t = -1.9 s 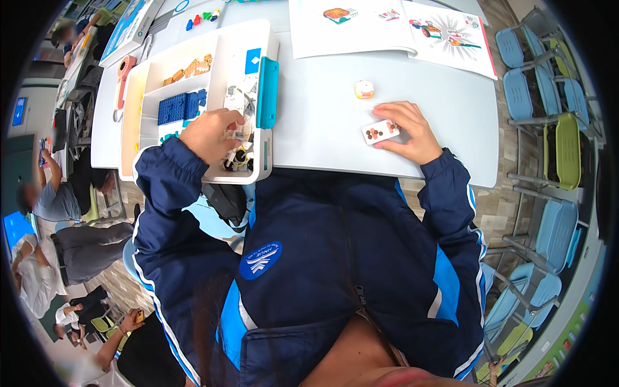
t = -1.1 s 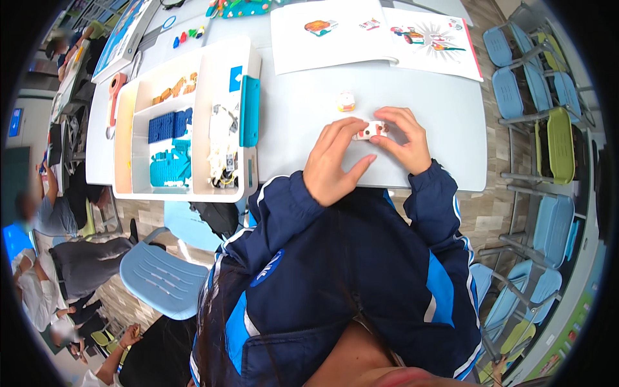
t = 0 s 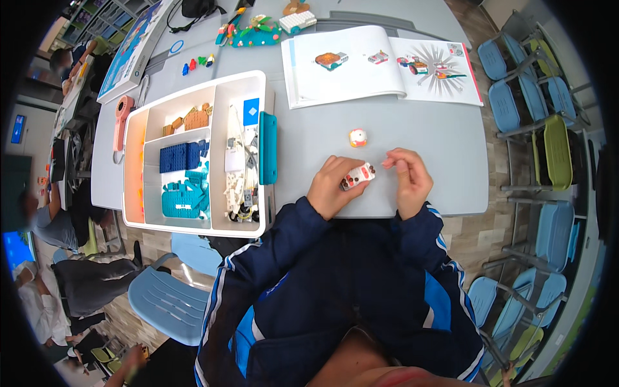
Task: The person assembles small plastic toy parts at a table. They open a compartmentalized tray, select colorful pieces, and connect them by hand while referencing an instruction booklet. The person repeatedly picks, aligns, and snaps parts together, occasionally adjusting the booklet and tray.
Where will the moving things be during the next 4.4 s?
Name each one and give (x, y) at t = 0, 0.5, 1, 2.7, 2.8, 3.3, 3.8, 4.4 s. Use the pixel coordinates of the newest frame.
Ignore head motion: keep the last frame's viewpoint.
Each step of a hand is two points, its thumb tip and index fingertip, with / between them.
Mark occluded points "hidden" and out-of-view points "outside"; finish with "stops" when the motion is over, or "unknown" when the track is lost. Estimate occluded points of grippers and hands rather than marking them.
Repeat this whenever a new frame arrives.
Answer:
bunch of small tan and brown pins: (359, 176) (356, 179) (357, 176) hidden hidden (391, 154) (397, 166) (368, 172)
right hand: (396, 160)/(390, 157) (365, 169)/(369, 161) (380, 161)/(380, 157) (370, 168)/(369, 165) (370, 167)/(369, 166) (396, 152)/(390, 154) (404, 152)/(393, 158) (371, 177)/(370, 164)

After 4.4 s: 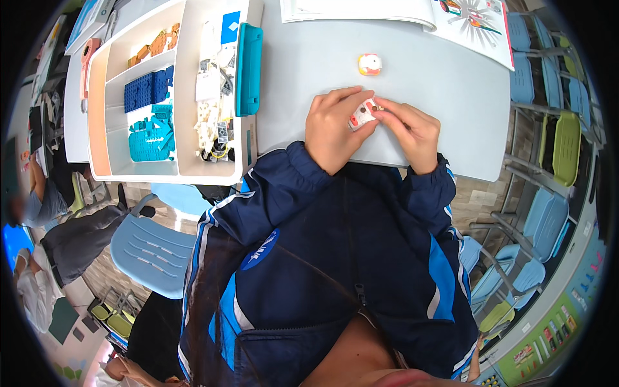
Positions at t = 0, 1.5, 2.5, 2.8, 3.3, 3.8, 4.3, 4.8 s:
white rectangular block with orange marks: (363, 113) (347, 84) (340, 90) stops
bunch of small tan and brown pins: (378, 107) (398, 110) (392, 134) (403, 109) (390, 111) (385, 124) (381, 123) (380, 126)
left hand: (373, 121)/(373, 95) (367, 114)/(364, 96) (382, 136)/(383, 146) (337, 100)/(332, 127) (336, 96)/(358, 114) (363, 108)/(371, 116) (338, 99)/(348, 104) (357, 123)/(361, 123)
right hand: (381, 114)/(381, 99) (407, 107)/(393, 96) (401, 133)/(386, 124) (414, 101)/(388, 97) (398, 99)/(376, 98) (396, 102)/(365, 92) (396, 116)/(371, 84) (401, 104)/(372, 97)

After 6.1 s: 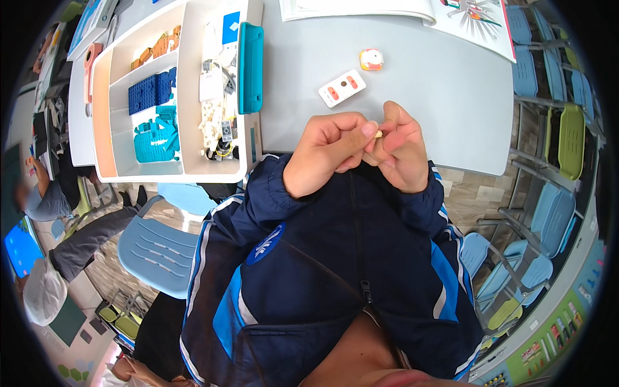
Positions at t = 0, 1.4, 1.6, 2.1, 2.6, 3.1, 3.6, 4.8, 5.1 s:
bunch of small tan and brown pins: (378, 134) (352, 113) (360, 115) (378, 137) (379, 134) (376, 137) (375, 142) (385, 123) (367, 125)
left hand: (371, 123)/(372, 150) (342, 104)/(350, 129) (350, 108)/(353, 133) (372, 128)/(372, 147) (369, 128)/(370, 139) (367, 128)/(365, 147) (368, 133)/(370, 145) (359, 105)/(367, 71) (351, 89)/(384, 83)
right hand: (392, 127)/(388, 132) (372, 113)/(362, 101) (368, 117)/(366, 108) (377, 143)/(389, 133) (380, 140)/(380, 127) (376, 142)/(379, 129) (375, 146)/(374, 133) (404, 105)/(381, 89) (415, 107)/(372, 76)

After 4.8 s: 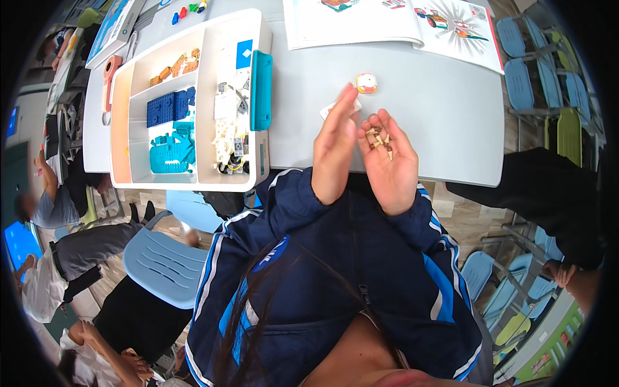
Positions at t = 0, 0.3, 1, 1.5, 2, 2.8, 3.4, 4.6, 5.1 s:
bunch of small tan and brown pins: (379, 140) (363, 141) hidden hidden hidden hidden hidden hidden hidden
teal and pink brick assembly with black rods: hidden hidden hidden outside outside outside outside (371, 87) (381, 125)
orange and pink brick assembly with teal strip: hidden hidden hidden outside outside outside outside (374, 95) (383, 128)
small yellow brick: hidden hidden hidden hidden hidden hidden outside (415, 97) (415, 128)
left hand: (354, 122)/(361, 93) (348, 110)/(378, 104) (215, 111)/(226, 110) (184, 54)/(190, 52) (198, 57)/(204, 51) (179, 46)/(191, 37) outside (356, 101)/(358, 74) (369, 140)/(372, 114)
right hand: (396, 123)/(375, 110) (403, 122)/(366, 98) (455, 129)/(436, 110) (435, 109)/(421, 102) (430, 108)/(415, 102) (429, 107)/(414, 101) (428, 109)/(413, 104) (396, 123)/(425, 91) (405, 133)/(409, 119)

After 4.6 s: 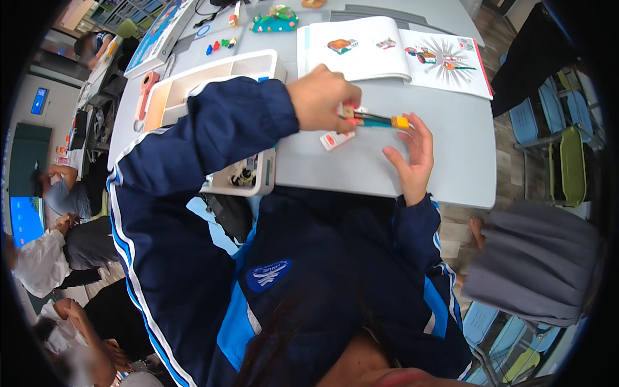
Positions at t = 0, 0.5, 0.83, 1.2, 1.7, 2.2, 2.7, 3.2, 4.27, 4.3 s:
teal and pink brick assembly with black rods: (362, 115) (375, 153) (363, 155) (374, 157) (342, 157) (336, 165) (339, 165) (339, 166) (333, 147) (333, 147)
orange and pink brick assembly with teal strip: (366, 123) (378, 157) (367, 159) (376, 161) (344, 164) (340, 169) (342, 173) (343, 173) (339, 162) (340, 163)
small yellow brick: (399, 122) (406, 155) (405, 155) (399, 160) (395, 167) (391, 172) hidden hidden (379, 172) (379, 172)
left hand: (349, 127)/(351, 105) (364, 166)/(367, 143) (333, 187)/(345, 152) (367, 191)/(374, 167) (383, 171)/(388, 158) (377, 176)/(377, 170) (385, 175)/(385, 166) (387, 170)/(388, 161) (368, 161)/(367, 170) (369, 162)/(368, 170)
right hand: (386, 148)/(411, 118) (398, 160)/(400, 147) (402, 162)/(401, 148) (391, 168)/(396, 154) (396, 172)/(398, 163) (393, 177)/(395, 167) (396, 174)/(391, 165) (399, 171)/(392, 161) (374, 176)/(378, 166) (374, 175)/(378, 165)

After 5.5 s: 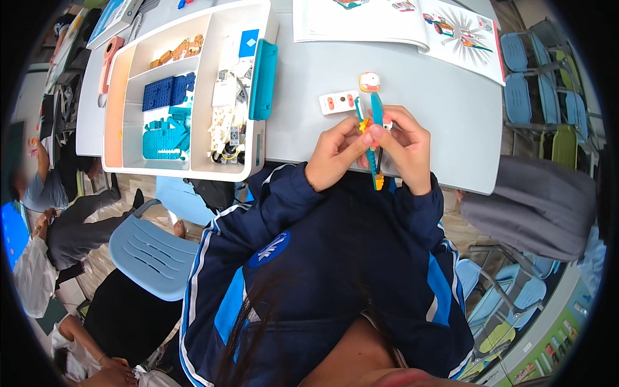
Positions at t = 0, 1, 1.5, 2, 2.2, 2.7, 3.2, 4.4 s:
teal and pink brick assembly with black rods: (378, 126) (374, 137) (376, 145) (395, 117) stops
orange and pink brick assembly with teal strip: (368, 143) (377, 146) (381, 149) (383, 138) (374, 138) (370, 139) (371, 140) (356, 139)
small yellow brick: (379, 181) (414, 146) (415, 143) (417, 139) (408, 139) (403, 143) (420, 132) (411, 92)
left hand: (371, 139)/(375, 129) (360, 152)/(363, 128) (369, 156)/(373, 137) (365, 150)/(365, 130) (354, 149)/(357, 127) (356, 151)/(358, 125) (358, 154)/(359, 126) (348, 140)/(351, 122)
right hand: (379, 128)/(377, 111) (393, 154)/(398, 126) (413, 148)/(414, 139) (428, 137)/(431, 129) (427, 126)/(430, 120) (400, 149)/(400, 132) (412, 134)/(418, 118) (365, 137)/(364, 134)

